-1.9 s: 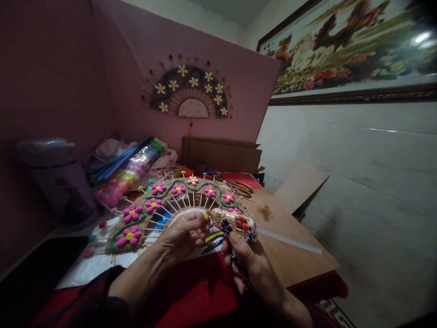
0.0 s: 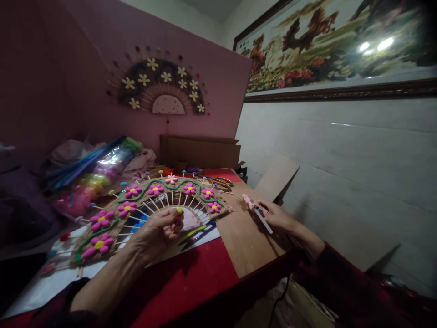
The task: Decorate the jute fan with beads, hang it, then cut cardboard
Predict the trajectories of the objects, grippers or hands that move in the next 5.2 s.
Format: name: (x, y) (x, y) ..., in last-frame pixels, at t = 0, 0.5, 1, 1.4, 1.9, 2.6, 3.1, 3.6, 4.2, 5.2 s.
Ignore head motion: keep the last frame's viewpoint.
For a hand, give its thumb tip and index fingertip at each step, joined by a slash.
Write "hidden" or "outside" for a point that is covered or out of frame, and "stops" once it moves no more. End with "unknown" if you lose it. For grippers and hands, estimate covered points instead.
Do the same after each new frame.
floral patterned hot glue gun: (250, 204) (244, 210) (246, 213) stops
small yellow bead: (180, 210) (180, 214) (182, 222) (181, 220) (185, 219) (228, 186) (229, 193) (226, 198) (232, 190) (228, 197)
left hand: (183, 214)/(179, 214) (183, 215)/(182, 222) (183, 223)/(189, 223) (181, 216)/(189, 228) (179, 211)/(189, 232) (186, 211)/(182, 228) (188, 220)/(186, 218) (186, 222)/(186, 220) (185, 225)/(188, 212) (212, 206)/(212, 216)
right hand: (252, 216)/(251, 209) (243, 210)/(236, 204) (183, 220)/(177, 220) (182, 220)/(182, 224) (185, 220)/(184, 219) (229, 187)/(232, 188) (228, 196)/(230, 194) (226, 200)/(229, 199) (234, 191)/(236, 191) (228, 199)/(233, 195)

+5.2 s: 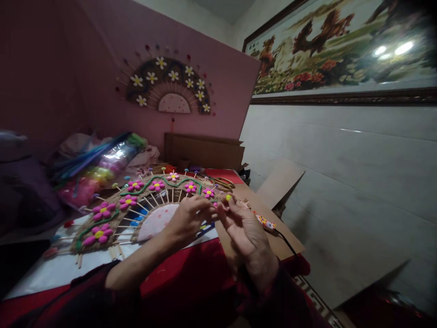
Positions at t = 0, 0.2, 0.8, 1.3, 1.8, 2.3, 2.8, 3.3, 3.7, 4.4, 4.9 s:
small yellow bead: (228, 198) (238, 186) (233, 194) (236, 190) (236, 189) (237, 190) (233, 200) (207, 223) (196, 226) (202, 209) (196, 213)
left hand: (211, 206)/(211, 216) (183, 197)/(185, 202) (194, 219)/(195, 211) (193, 218)/(196, 210) (194, 217)/(198, 210) (195, 217)/(199, 209) (200, 212)/(202, 203) (208, 226)/(209, 227) (201, 230)/(197, 228) (203, 212)/(203, 211) (198, 217)/(197, 215)
right hand: (228, 199)/(233, 196) (238, 188)/(242, 188) (232, 194)/(234, 194) (236, 190)/(238, 190) (236, 191)/(235, 190) (237, 190)/(237, 189) (235, 199)/(233, 201) (240, 229)/(222, 232) (239, 231)/(234, 256) (216, 202)/(214, 213) (205, 211)/(202, 215)

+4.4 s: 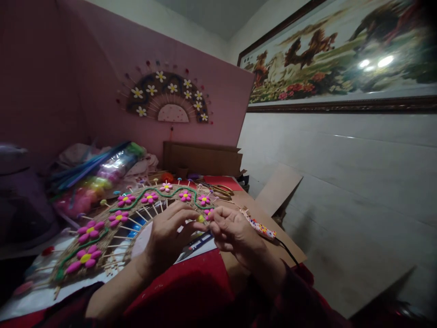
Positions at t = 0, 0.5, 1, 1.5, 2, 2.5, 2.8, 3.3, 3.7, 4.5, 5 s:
small yellow bead: (201, 219) (195, 223) (195, 224) (196, 225) (197, 226) (199, 226) (201, 225) stops
left hand: (202, 222)/(202, 221) (197, 227)/(196, 225) (196, 227)/(196, 225) (196, 228)/(196, 226) (196, 228)/(198, 225) (198, 229)/(202, 224) (200, 231)/(203, 221) (196, 230)/(203, 226) (196, 231)/(204, 224) (193, 228)/(201, 218) (198, 231)/(204, 226)
right hand: (215, 211)/(213, 223) (204, 220)/(201, 224) (207, 220)/(204, 225) (204, 221)/(200, 228) (202, 224)/(199, 228) (201, 226)/(195, 228) (203, 226)/(197, 225) (203, 225)/(198, 231) (203, 226)/(199, 234) (206, 226)/(202, 227) (204, 226)/(203, 233)

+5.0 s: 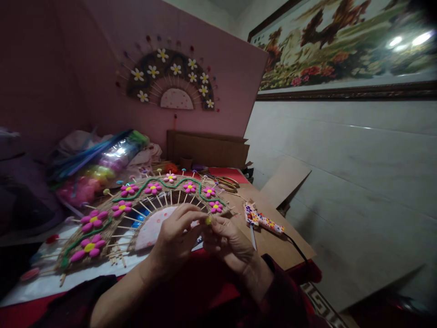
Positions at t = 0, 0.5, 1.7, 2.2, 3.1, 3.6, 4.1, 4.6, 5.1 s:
floral patterned hot glue gun: (258, 218) (258, 218) (258, 218) (259, 217) (243, 235) (240, 237) stops
small yellow bead: (208, 220) (197, 212) (200, 214) (200, 213) (201, 216) (204, 220) stops
left hand: (204, 225)/(210, 220) (201, 214)/(198, 212) (204, 215)/(200, 216) (204, 215)/(200, 216) (205, 219)/(202, 218) stops
right hand: (210, 220)/(209, 227) (217, 213)/(213, 220) (251, 210)/(252, 201) (267, 227)/(259, 205) (238, 255)/(225, 240) (233, 258)/(221, 241) (233, 259)/(223, 233) (231, 257)/(222, 235) (231, 259)/(222, 239)

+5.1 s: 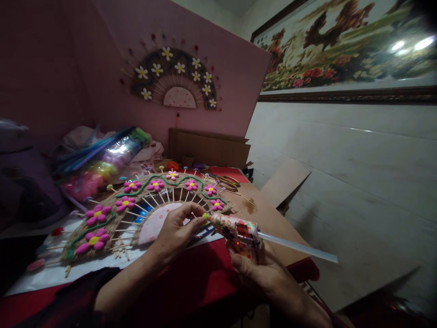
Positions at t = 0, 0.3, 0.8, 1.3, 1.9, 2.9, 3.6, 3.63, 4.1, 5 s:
floral patterned hot glue gun: (240, 231) (242, 230) (241, 231) (243, 229) (243, 230) (243, 228) (242, 227) (242, 227) (247, 221) (260, 210)
right hand: (233, 254)/(223, 235) (232, 252)/(223, 234) (233, 250)/(223, 231) (235, 251)/(226, 237) (233, 252)/(225, 235) (233, 248)/(228, 237) (233, 247)/(226, 250) (233, 248)/(226, 250) (241, 240)/(228, 239) (262, 214)/(260, 194)

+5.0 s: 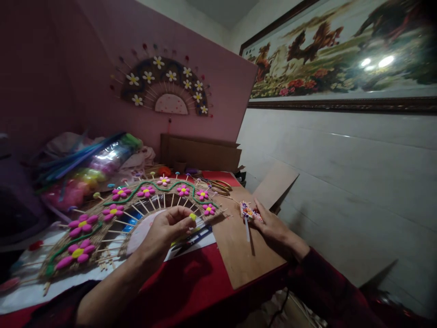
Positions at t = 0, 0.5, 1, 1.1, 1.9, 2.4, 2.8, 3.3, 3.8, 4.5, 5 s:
small yellow bead: (193, 216) (192, 217) (193, 218) (193, 219) (196, 220) (193, 218) (194, 219) (196, 224) (200, 222) (236, 195) (229, 199)
left hand: (196, 217)/(193, 219) (196, 217)/(194, 219) (196, 220)/(196, 219) (196, 222)/(197, 220) (198, 226)/(198, 223) (196, 219)/(195, 215) (197, 220)/(194, 215) (199, 224)/(198, 217) (199, 220)/(199, 218) (171, 204)/(175, 200) (176, 203)/(177, 191)
right hand: (253, 217)/(251, 197) (229, 221)/(225, 220) (199, 226)/(198, 217) (199, 226)/(198, 219) (198, 225)/(198, 221) (214, 210)/(213, 209) (199, 225)/(198, 219) (199, 225)/(195, 223) (203, 222)/(198, 225) (236, 195)/(235, 195) (229, 200)/(228, 201)

